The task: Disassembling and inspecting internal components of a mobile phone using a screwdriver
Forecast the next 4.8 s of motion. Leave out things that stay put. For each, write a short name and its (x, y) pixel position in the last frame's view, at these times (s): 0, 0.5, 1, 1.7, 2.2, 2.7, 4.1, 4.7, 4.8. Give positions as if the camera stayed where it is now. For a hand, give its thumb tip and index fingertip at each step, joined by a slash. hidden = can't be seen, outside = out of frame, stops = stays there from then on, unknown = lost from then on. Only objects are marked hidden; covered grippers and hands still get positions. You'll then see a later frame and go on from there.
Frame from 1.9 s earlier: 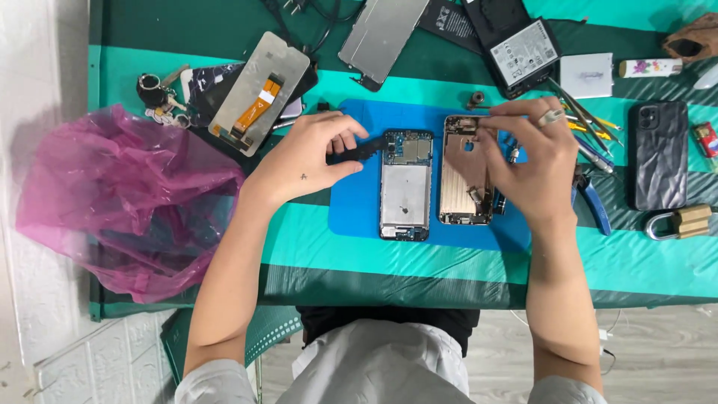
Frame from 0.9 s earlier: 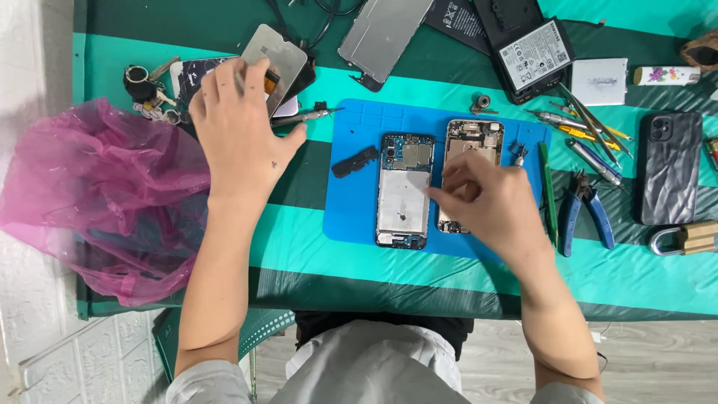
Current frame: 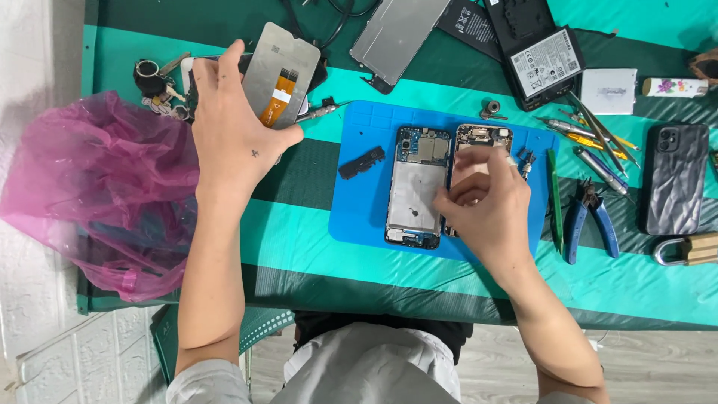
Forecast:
phone chassis with blue circuit board: (418, 187) (454, 184) (529, 136) (545, 131) (527, 143) (480, 203) (500, 142) (488, 151) (489, 151)
display panel with orange flex cable: (276, 83) (347, 95) (398, 139) (405, 135) (414, 152) (413, 168) (424, 162) (421, 169) (420, 169)
left hand: (298, 129)/(240, 49) (362, 130)/(343, 67) (371, 126)/(391, 106) (396, 173)/(404, 102) (406, 175)/(426, 140) (416, 182)/(439, 160) (419, 197)/(435, 171) (425, 205)/(443, 178) (425, 206)/(444, 178)
right hand: (441, 190)/(460, 164) (479, 182)/(507, 129) (558, 142)/(568, 108) (571, 148)/(578, 120) (552, 158)/(556, 125) (498, 202)/(493, 162) (527, 168)/(549, 132) (517, 168)/(539, 134) (517, 171)/(538, 135)

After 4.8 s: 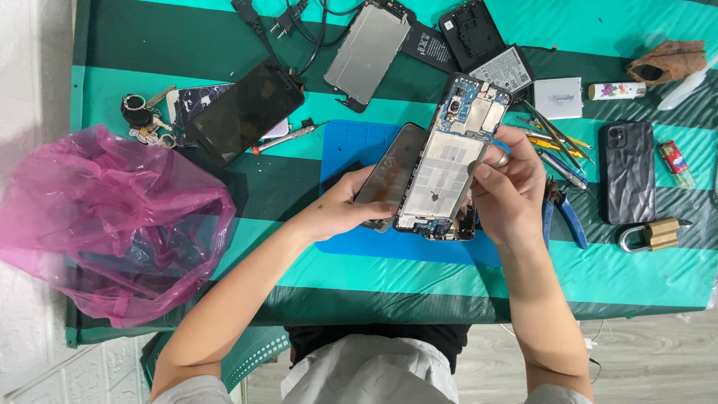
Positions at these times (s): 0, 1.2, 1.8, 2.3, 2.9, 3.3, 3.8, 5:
phone chassis with blue circuit board: (453, 155) (437, 155) (426, 147) (413, 153) (399, 164) stops
display panel with orange flex cable: (392, 174) (387, 176) (379, 210) (376, 217) (394, 175) stops
left hand: (400, 209)/(415, 182) (402, 206)/(423, 181) (375, 164)/(415, 179) (379, 155)/(414, 169) (369, 150)/(408, 161) (365, 148)/(405, 161) stops
right hand: (481, 171)/(496, 137) (465, 168)/(474, 137) (451, 163)/(470, 136) (437, 170)/(454, 142) (426, 177)/(439, 153) (423, 185)/(435, 161) (421, 185)/(435, 162) (415, 177)/(429, 152)

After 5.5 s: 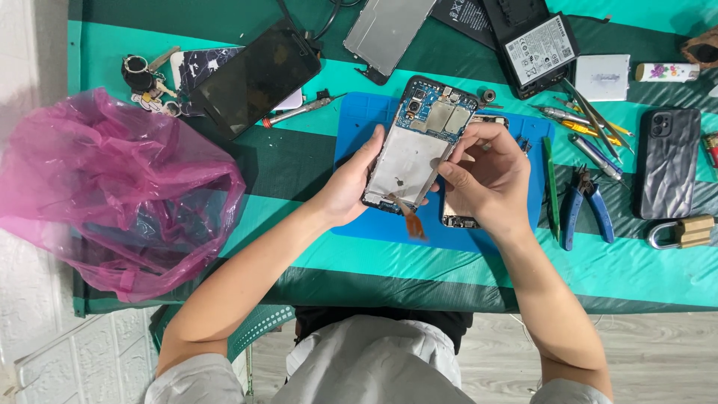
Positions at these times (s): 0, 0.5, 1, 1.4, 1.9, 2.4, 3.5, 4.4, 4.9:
phone chassis with blue circuit board: (418, 146) (416, 146) (413, 144) (412, 143) (388, 123) (382, 119) (383, 121) (375, 116) (381, 119)
display panel with orange flex cable: (415, 155) (413, 155) (412, 152) (411, 150) (391, 130) (385, 126) stops
left hand: (385, 129)/(431, 140) (387, 126)/(433, 140) (379, 125)/(429, 143) (378, 121)/(428, 138) (349, 101)/(410, 108) (342, 102)/(404, 98) (341, 120)/(405, 111) (331, 120)/(399, 101) (338, 126)/(392, 96)
right hand: (438, 162)/(455, 138) (439, 159)/(457, 131) (434, 163)/(458, 121) (435, 158)/(464, 115) (409, 190)/(407, 173) (405, 191)/(404, 183) (395, 192)/(400, 185) (401, 181)/(398, 180) (401, 183)/(398, 178)

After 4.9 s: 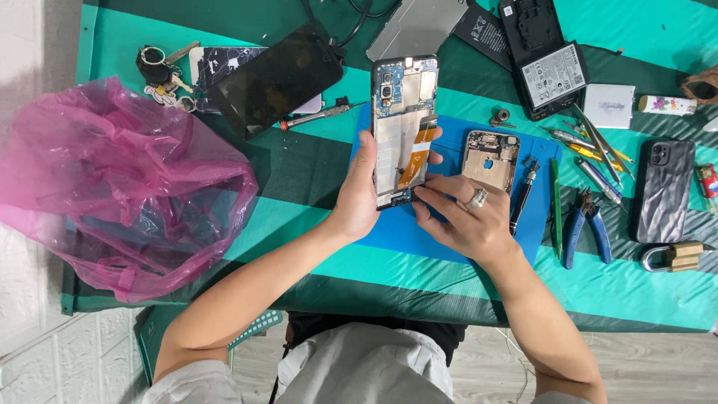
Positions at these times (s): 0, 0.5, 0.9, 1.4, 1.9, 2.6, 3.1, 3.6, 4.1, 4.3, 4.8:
phone chassis with blue circuit board: (404, 132) (406, 133) (406, 133) (394, 127) (397, 128) (399, 131) (408, 136) (428, 154) (424, 154) (426, 155) (411, 139)
display panel with orange flex cable: (406, 139) (408, 139) (408, 140) (397, 134) (399, 135) (401, 138) (409, 142) (428, 159) (425, 160) (427, 161) (413, 145)
left hand: (362, 136)/(414, 111) (364, 134)/(418, 115) (366, 138)/(410, 109) (355, 137)/(405, 107) (351, 134)/(420, 114) (351, 134)/(426, 121) (364, 150)/(421, 116) (393, 169)/(425, 133) (388, 162)/(438, 134) (389, 167)/(417, 137) (373, 123)/(435, 125)
right hand: (419, 197)/(417, 191) (419, 198)/(415, 194) (416, 196)/(417, 195) (417, 190)/(419, 191) (420, 196)/(421, 194) (419, 196)/(420, 196) (426, 193)/(437, 175) (422, 208)/(428, 200) (423, 211)/(425, 202) (420, 212)/(422, 201) (420, 211)/(420, 193)

